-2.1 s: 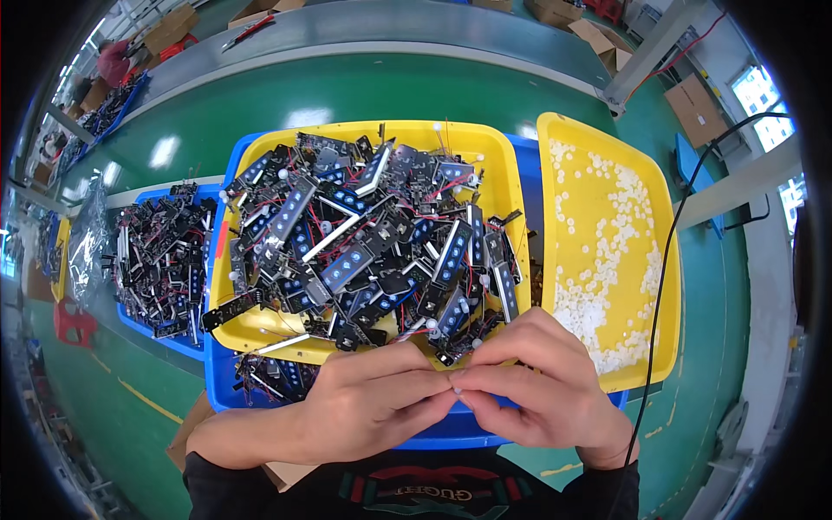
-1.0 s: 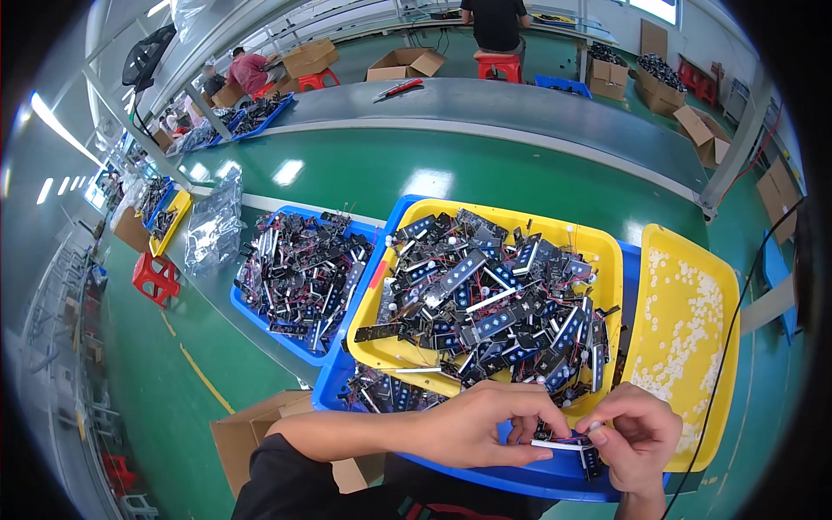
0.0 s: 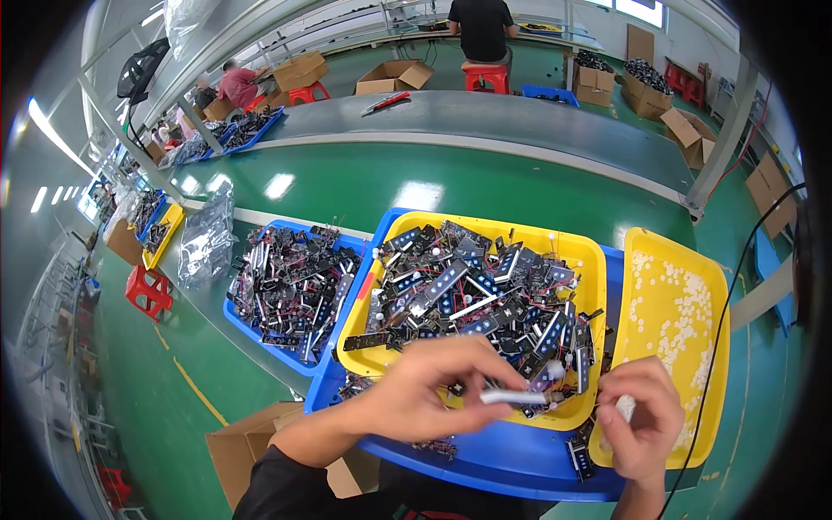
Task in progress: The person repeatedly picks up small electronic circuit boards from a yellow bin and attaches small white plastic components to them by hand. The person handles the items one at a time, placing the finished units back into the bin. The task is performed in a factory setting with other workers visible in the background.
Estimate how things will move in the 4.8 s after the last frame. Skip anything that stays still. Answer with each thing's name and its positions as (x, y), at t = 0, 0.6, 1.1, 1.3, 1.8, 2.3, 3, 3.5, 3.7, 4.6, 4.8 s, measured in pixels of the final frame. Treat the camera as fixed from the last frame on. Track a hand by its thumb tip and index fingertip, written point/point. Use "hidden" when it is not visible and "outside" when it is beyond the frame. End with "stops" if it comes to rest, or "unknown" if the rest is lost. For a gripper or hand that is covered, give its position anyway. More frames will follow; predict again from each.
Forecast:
black circuit board with blue icons: (517, 395) (408, 273) (410, 287) (410, 287) (410, 287) hidden hidden hidden hidden hidden hidden
black circuit board with blue icons: hidden hidden hidden hidden hidden hidden (527, 468) (535, 439) (524, 430) (510, 406) (509, 402)
left hand: (495, 417)/(510, 386) (393, 262)/(385, 263) (464, 405)/(481, 394) (502, 477)/(531, 465) (501, 465)/(514, 458) (509, 458)/(557, 436) (510, 474)/(531, 466) (519, 455)/(541, 434) (520, 431)/(518, 411) (506, 413)/(498, 369) (500, 408)/(493, 368)
right hand: (601, 407)/(609, 386) (636, 378)/(645, 345) (633, 388)/(636, 368) (635, 383)/(637, 356) (629, 391)/(633, 371) (622, 388)/(630, 376) (630, 387)/(634, 380) (630, 387)/(632, 381) (639, 381)/(638, 372) (579, 428)/(590, 412) (571, 431)/(579, 416)

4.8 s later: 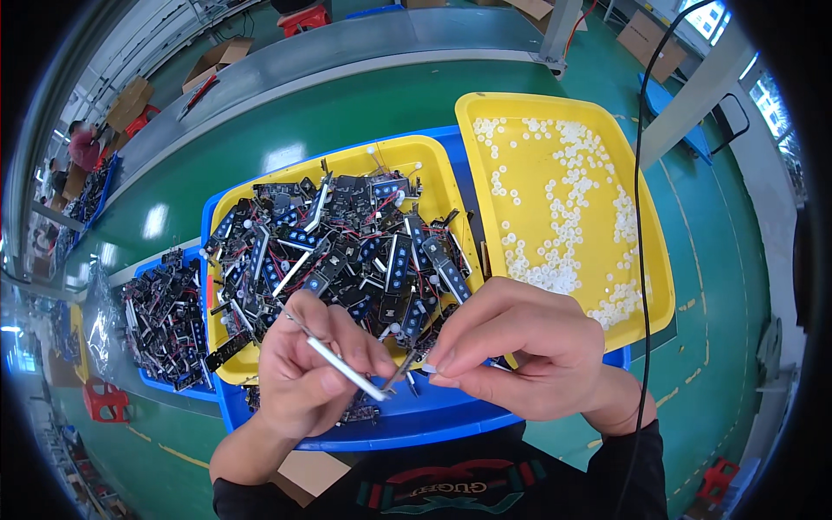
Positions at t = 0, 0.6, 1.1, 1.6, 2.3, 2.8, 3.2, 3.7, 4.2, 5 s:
black circuit board with blue icons: (348, 369) (413, 356) (424, 357) (408, 379) (415, 401) (414, 389) (461, 395) (348, 286) (290, 246) (290, 246)
small white plastic cap: (429, 368) hidden hidden (443, 348) (416, 383) (427, 370) (392, 348) (346, 317) hidden hidden
left hand: (332, 384)/(315, 335) (413, 395)/(394, 308) (400, 376)/(385, 330) (379, 365)/(375, 344) (403, 392)/(401, 370) (411, 390)/(405, 371) (446, 414)/(442, 357) (349, 319)/(326, 297) (295, 268)/(265, 235) (466, 414)/(481, 367)
right hand: (449, 375)/(438, 361) (446, 362)/(427, 345) (451, 344)/(436, 329) (449, 360)/(438, 339) (430, 391)/(419, 375) (430, 374)/(416, 358) (465, 359)/(467, 344) (515, 244)/(516, 226) (534, 257)/(530, 235) (534, 258)/(538, 252)

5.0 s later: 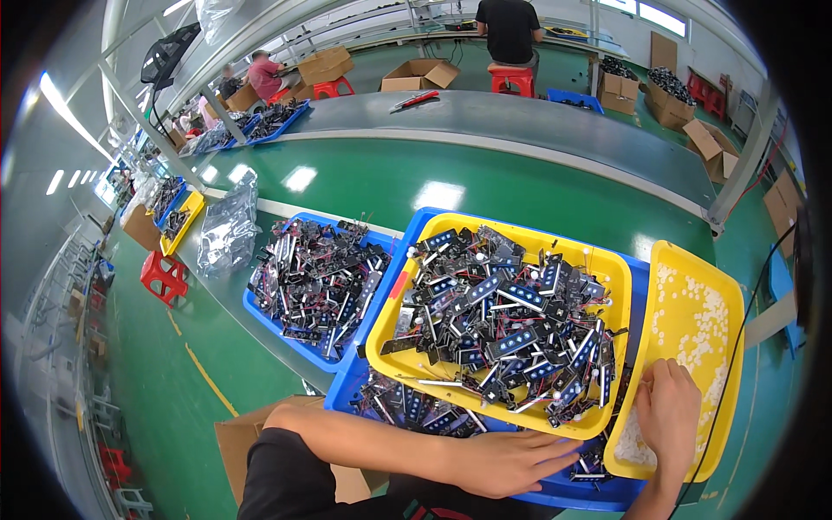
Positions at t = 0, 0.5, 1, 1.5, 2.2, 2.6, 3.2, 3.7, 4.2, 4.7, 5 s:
black circuit board with blue icons: hidden hidden hidden hidden hidden hidden hidden (600, 429) (587, 399) (599, 401) (607, 398)
left hand: (537, 487)/(572, 455) (516, 453)/(547, 433) (449, 449)/(464, 426) (455, 450)/(482, 409) (440, 449)/(466, 421) (430, 442)/(458, 425) (423, 447)/(454, 435) (559, 417)/(579, 416) (549, 408)/(574, 396) (565, 423)/(584, 381) (572, 431)/(584, 410)
right hand: (648, 388)/(654, 385) (648, 391)/(653, 387) (653, 397)/(660, 393) (646, 401)/(652, 393) (646, 396)/(652, 393) (646, 395)/(650, 394) (647, 392)/(653, 391) (665, 385)/(658, 383) (594, 422)/(595, 398) (593, 420)/(600, 404) (590, 420)/(595, 406)

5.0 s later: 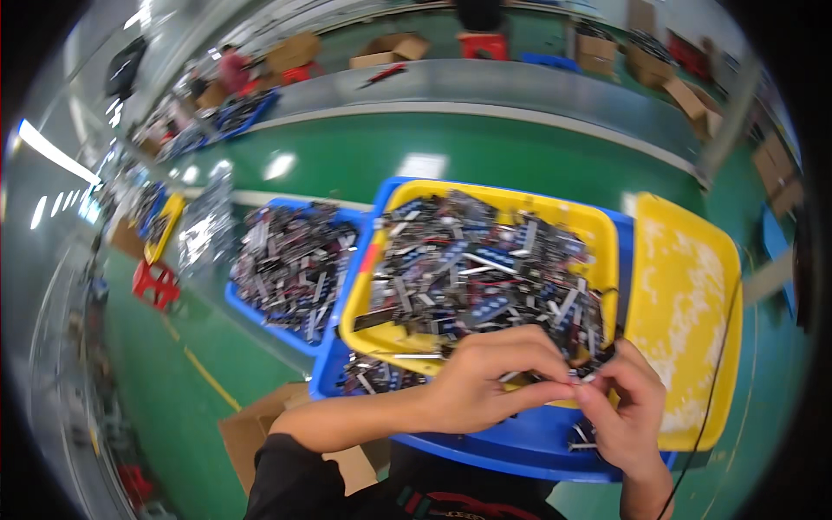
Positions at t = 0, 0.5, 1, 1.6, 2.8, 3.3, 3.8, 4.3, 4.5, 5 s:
black circuit board with blue icons: (591, 364) (554, 378) (542, 395) (509, 361) (512, 382) (527, 396) (514, 401) (500, 405) (499, 405) (539, 403)
small white plastic cap: hidden (630, 364) (583, 374) hidden hidden hidden hidden hidden hidden hidden
small white plastic cap: hidden hidden hidden hidden hidden (601, 370) (558, 387) (557, 403) (559, 399) (593, 387)
left hand: (556, 401)/(566, 379) (533, 361)/(548, 345) (534, 381)/(542, 370) (509, 336)/(508, 326) (519, 376)/(514, 356) (532, 393)/(542, 375) (538, 406)/(545, 389) (542, 411)/(544, 394) (538, 406)/(546, 391) (544, 414)/(567, 382)
right hand: (576, 389)/(581, 373) (617, 373)/(626, 357) (587, 379)/(588, 353) (590, 386)/(589, 375) (664, 350)/(663, 341) (606, 372)/(614, 362) (569, 400)/(569, 381) (561, 412)/(563, 389) (560, 408)/(569, 383) (580, 398)/(608, 381)

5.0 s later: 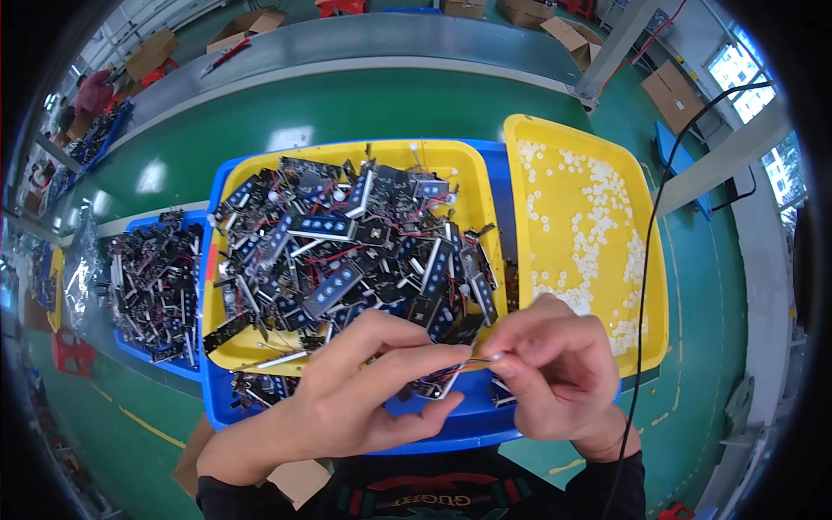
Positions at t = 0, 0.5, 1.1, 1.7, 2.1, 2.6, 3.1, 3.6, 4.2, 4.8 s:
black circuit board with blue icons: (438, 381) (301, 220) (262, 213) (257, 212) (257, 212) (257, 212) (257, 212) (257, 212) hidden hidden
yellow tray of circuit boards: (354, 257) (354, 257) (354, 257) (354, 257) (354, 257) (354, 257) (354, 257) (355, 249) (348, 257) (320, 237)
left hand: (448, 392)/(461, 356) (244, 231)/(238, 201) (232, 195)/(219, 185) (333, 420)/(344, 384) (330, 410)/(336, 379) (314, 412)/(293, 374) (252, 381)/(268, 352) (248, 379)/(267, 351) (225, 401)/(223, 379) (195, 412)/(173, 349)
right hand: (485, 371)/(514, 349) (523, 291)/(534, 271) (539, 284)/(547, 256) (560, 301)/(553, 275) (557, 294)/(548, 272) (495, 361)/(522, 329) (471, 407)/(451, 389) (449, 339)/(417, 335) (445, 368)/(426, 358) (483, 387)/(443, 372)

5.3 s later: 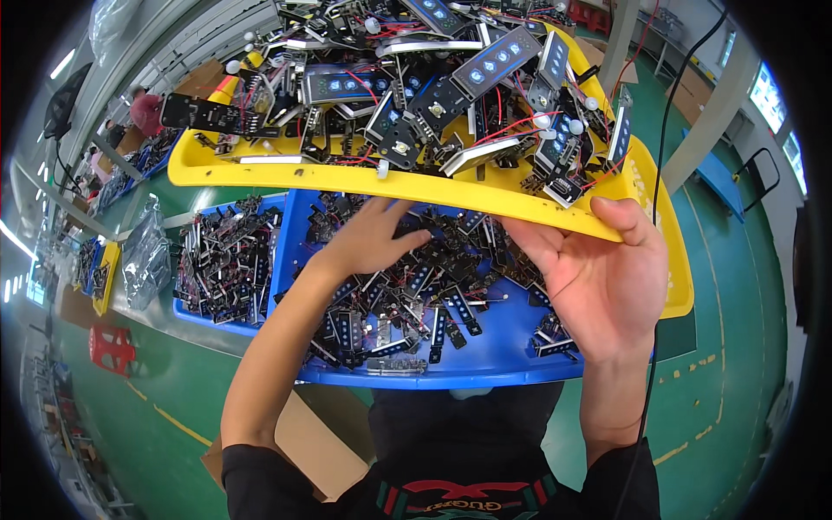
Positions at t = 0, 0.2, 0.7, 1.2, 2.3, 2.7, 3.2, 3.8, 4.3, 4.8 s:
yellow tray of circuit boards: (403, 104) (435, 114) (441, 140) (438, 145) (413, 194) (399, 222) (393, 222) (397, 222) (400, 217) (410, 222)
bunch of black circuit boards: (410, 273) (425, 274) (437, 309) (404, 315) (407, 332) (400, 340) stops
left hand: (426, 241)/(417, 201) (439, 274)/(438, 232) (452, 345)/(480, 306) (354, 275)/(344, 259) (410, 378)/(402, 334) (338, 350)/(343, 329) (284, 293)/(277, 272) (296, 315)/(275, 272) (295, 310)/(270, 278) (299, 336)/(296, 312)
right hand: (612, 195)/(552, 157) (620, 203)/(566, 168) (595, 209)/(561, 198) (585, 219)/(542, 194) (513, 248)/(482, 233) (499, 274)/(476, 264) (491, 275)/(479, 264) (502, 293)/(499, 248) (501, 323)/(519, 265) (474, 368)/(475, 347)

